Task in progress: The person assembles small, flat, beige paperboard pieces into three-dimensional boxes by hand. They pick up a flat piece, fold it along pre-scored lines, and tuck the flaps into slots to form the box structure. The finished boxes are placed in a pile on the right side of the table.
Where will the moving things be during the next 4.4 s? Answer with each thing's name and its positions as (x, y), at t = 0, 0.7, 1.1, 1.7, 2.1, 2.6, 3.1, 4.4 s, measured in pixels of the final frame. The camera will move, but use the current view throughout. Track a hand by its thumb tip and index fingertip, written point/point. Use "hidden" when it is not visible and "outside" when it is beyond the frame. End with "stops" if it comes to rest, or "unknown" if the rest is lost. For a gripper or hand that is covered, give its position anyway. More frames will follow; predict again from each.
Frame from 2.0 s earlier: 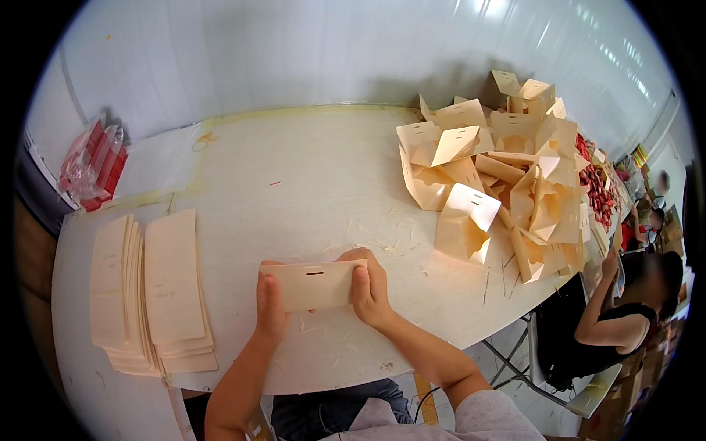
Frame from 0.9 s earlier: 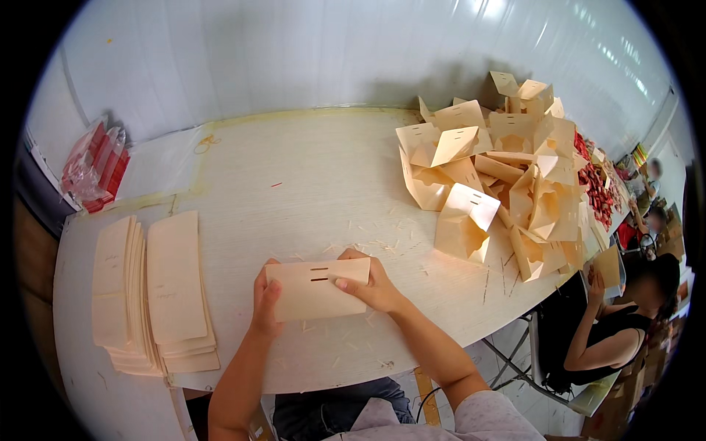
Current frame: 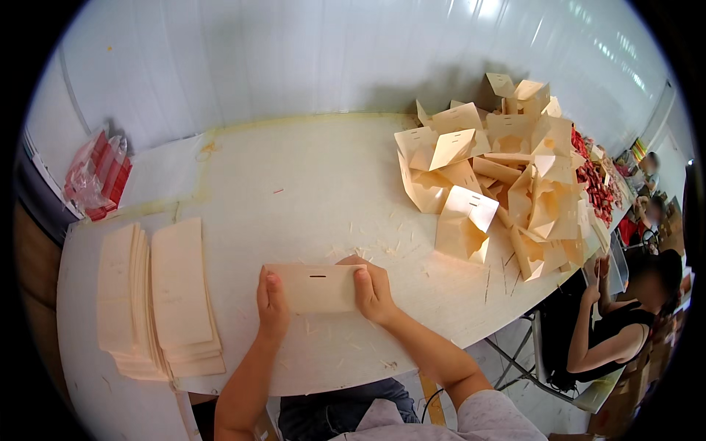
beige slotted paperboard box: (316, 288) (467, 111) (458, 108) stops
beige slotted paperboard box blank: (181, 284) (181, 284) (181, 284) (181, 286) (185, 294) (333, 242) (309, 282) (314, 335)
left hand: (268, 273)/(281, 274) (275, 272)/(292, 257) (298, 276)/(300, 261) (208, 312)/(178, 287) (166, 296)/(162, 297) (287, 271)/(289, 273) (291, 280)/(295, 271) (317, 324)/(324, 310)
right hand: (359, 265)/(339, 272) (507, 143)/(501, 140) (430, 215)/(445, 191) (336, 276)/(333, 262) (338, 273)/(337, 261) (362, 254)/(360, 234) (335, 283)/(327, 269) (351, 288)/(342, 268)

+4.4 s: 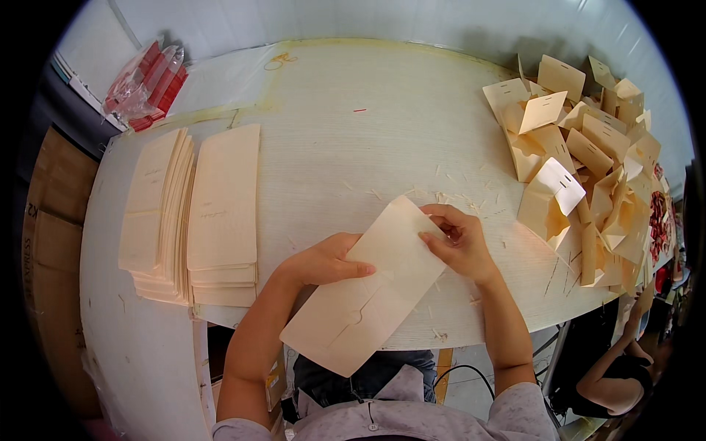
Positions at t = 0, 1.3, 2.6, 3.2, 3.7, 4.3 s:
beige slotted paperboard box blank: (371, 284) (373, 283) (375, 284) (345, 185) (351, 178) (354, 182)
left hand: (377, 272)/(386, 256) (377, 269)/(385, 249) (376, 269)/(386, 249) (304, 188)/(307, 170) (362, 216)/(372, 211) (366, 224)/(375, 214)
right hand: (425, 238)/(420, 213) (425, 238)/(422, 215) (434, 231)/(433, 206) (422, 235)/(418, 219) (429, 220)/(436, 200) (428, 216)/(441, 195)

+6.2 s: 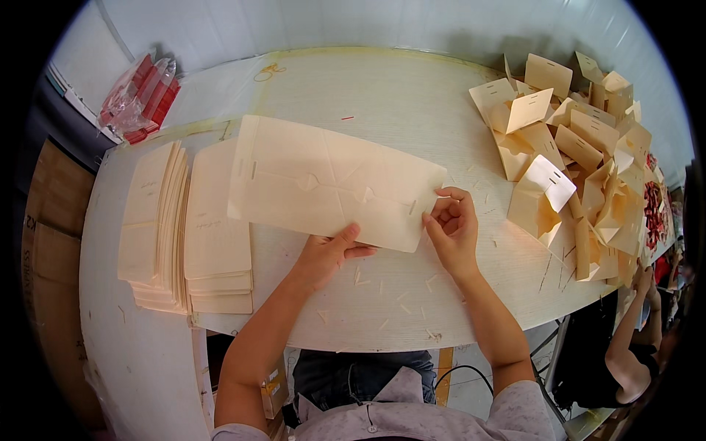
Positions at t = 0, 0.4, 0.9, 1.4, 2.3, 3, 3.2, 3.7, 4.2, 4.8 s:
beige slotted paperboard box blank: (339, 185) (339, 185) (331, 182) (345, 197) (346, 213) (357, 207) (357, 218) (373, 229) (371, 226) (392, 246)
left hand: (355, 222)/(366, 214) (357, 224)/(367, 215) (347, 216)/(355, 206) (341, 228)/(345, 209) (392, 283)/(394, 266) (383, 265)/(384, 239) (364, 243)/(363, 225) (362, 242)/(366, 226) (363, 244)/(367, 226) (371, 253)/(377, 231)
right hand: (425, 218)/(436, 193) (427, 217)/(443, 189) (433, 212)/(454, 187) (404, 248)/(409, 217) (386, 253)/(422, 194) (393, 239)/(430, 193) (391, 241)/(423, 200) (419, 224)/(420, 196) (413, 231)/(418, 200) (424, 233)/(416, 200)

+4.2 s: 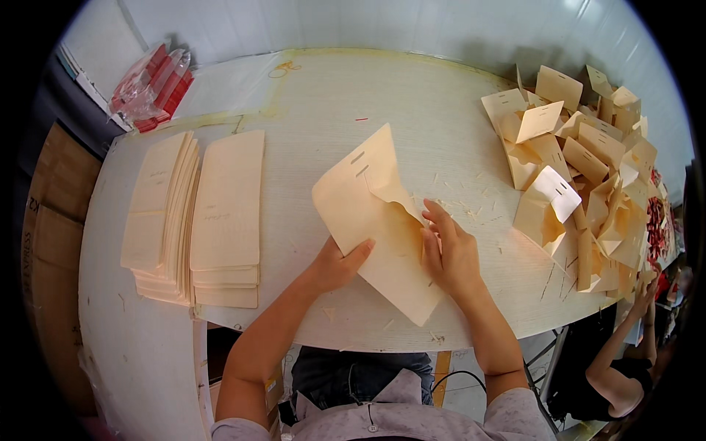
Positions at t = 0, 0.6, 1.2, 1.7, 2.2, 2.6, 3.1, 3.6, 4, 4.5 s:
beige slotted paperboard box blank: (381, 227) (401, 248) (393, 238) (399, 246) (373, 210) (404, 230) (387, 222) (388, 228) (372, 232) (337, 225)
left hand: (372, 245)/(377, 227) (380, 254)/(387, 232) (377, 239)/(381, 229) (373, 233)/(375, 235) (361, 223)/(363, 213) (377, 246)/(382, 226) (374, 264)/(379, 235) (365, 276)/(370, 228) (368, 296)/(371, 194) (302, 262)/(355, 188)
right hand: (422, 234)/(429, 203) (433, 237)/(427, 203) (421, 238)/(424, 201) (421, 236)/(424, 206) (382, 281)/(378, 252) (404, 249)/(416, 211) (395, 247)/(404, 208) (387, 251)/(396, 219) (368, 276)/(373, 234) (359, 289)/(356, 239)

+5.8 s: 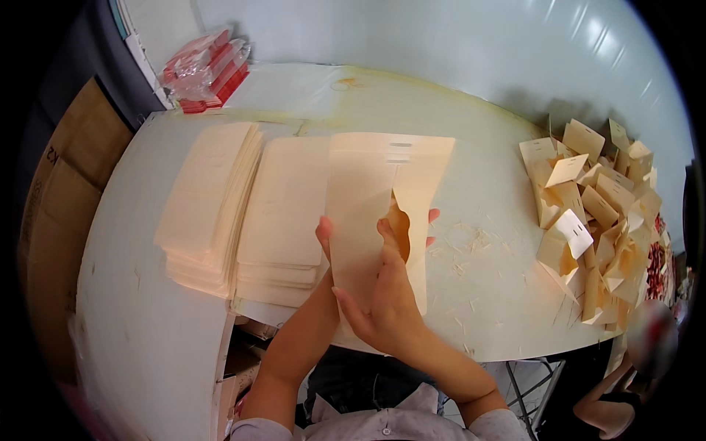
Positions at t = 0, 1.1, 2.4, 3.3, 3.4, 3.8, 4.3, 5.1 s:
beige slotted paperboard box blank: (377, 229) (380, 254) (369, 255) (397, 247) (402, 243) (395, 261) (386, 263) (380, 264)
left hand: (314, 214)/(399, 181) (339, 208)/(388, 200) (334, 203)/(362, 202) (366, 202)/(394, 193) (373, 209)/(399, 203) (373, 217)/(399, 219) (372, 213)/(388, 210) (378, 209)/(407, 210)
right hand: (343, 292)/(382, 232) (365, 295)/(386, 240) (350, 270)/(392, 211) (384, 276)/(419, 216) (399, 275)/(430, 210) (408, 297)/(401, 236) (396, 269)/(411, 229) (390, 283)/(392, 264)

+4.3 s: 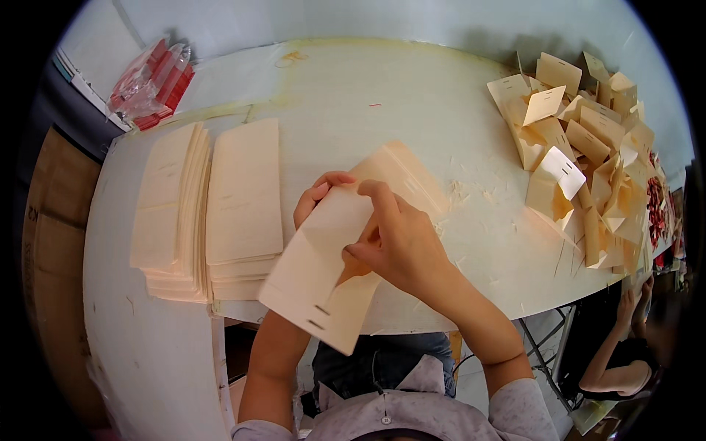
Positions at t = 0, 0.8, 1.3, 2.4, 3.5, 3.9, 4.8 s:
beige slotted paperboard box blank: (347, 237) (342, 240) (354, 219) (391, 233) (344, 224) (362, 215) (415, 210)
left hand: (324, 186)/(341, 179) (328, 180)/(361, 175) (314, 175)/(357, 157) (389, 219)/(378, 170) (319, 223)/(310, 154) (324, 200)/(327, 171) (372, 197)/(377, 190)
right hand: (359, 243)/(364, 196) (357, 258)/(355, 237) (353, 237)/(357, 223) (378, 240)/(374, 204) (371, 259)/(430, 224) (398, 214)/(388, 209) (458, 193)/(443, 197)

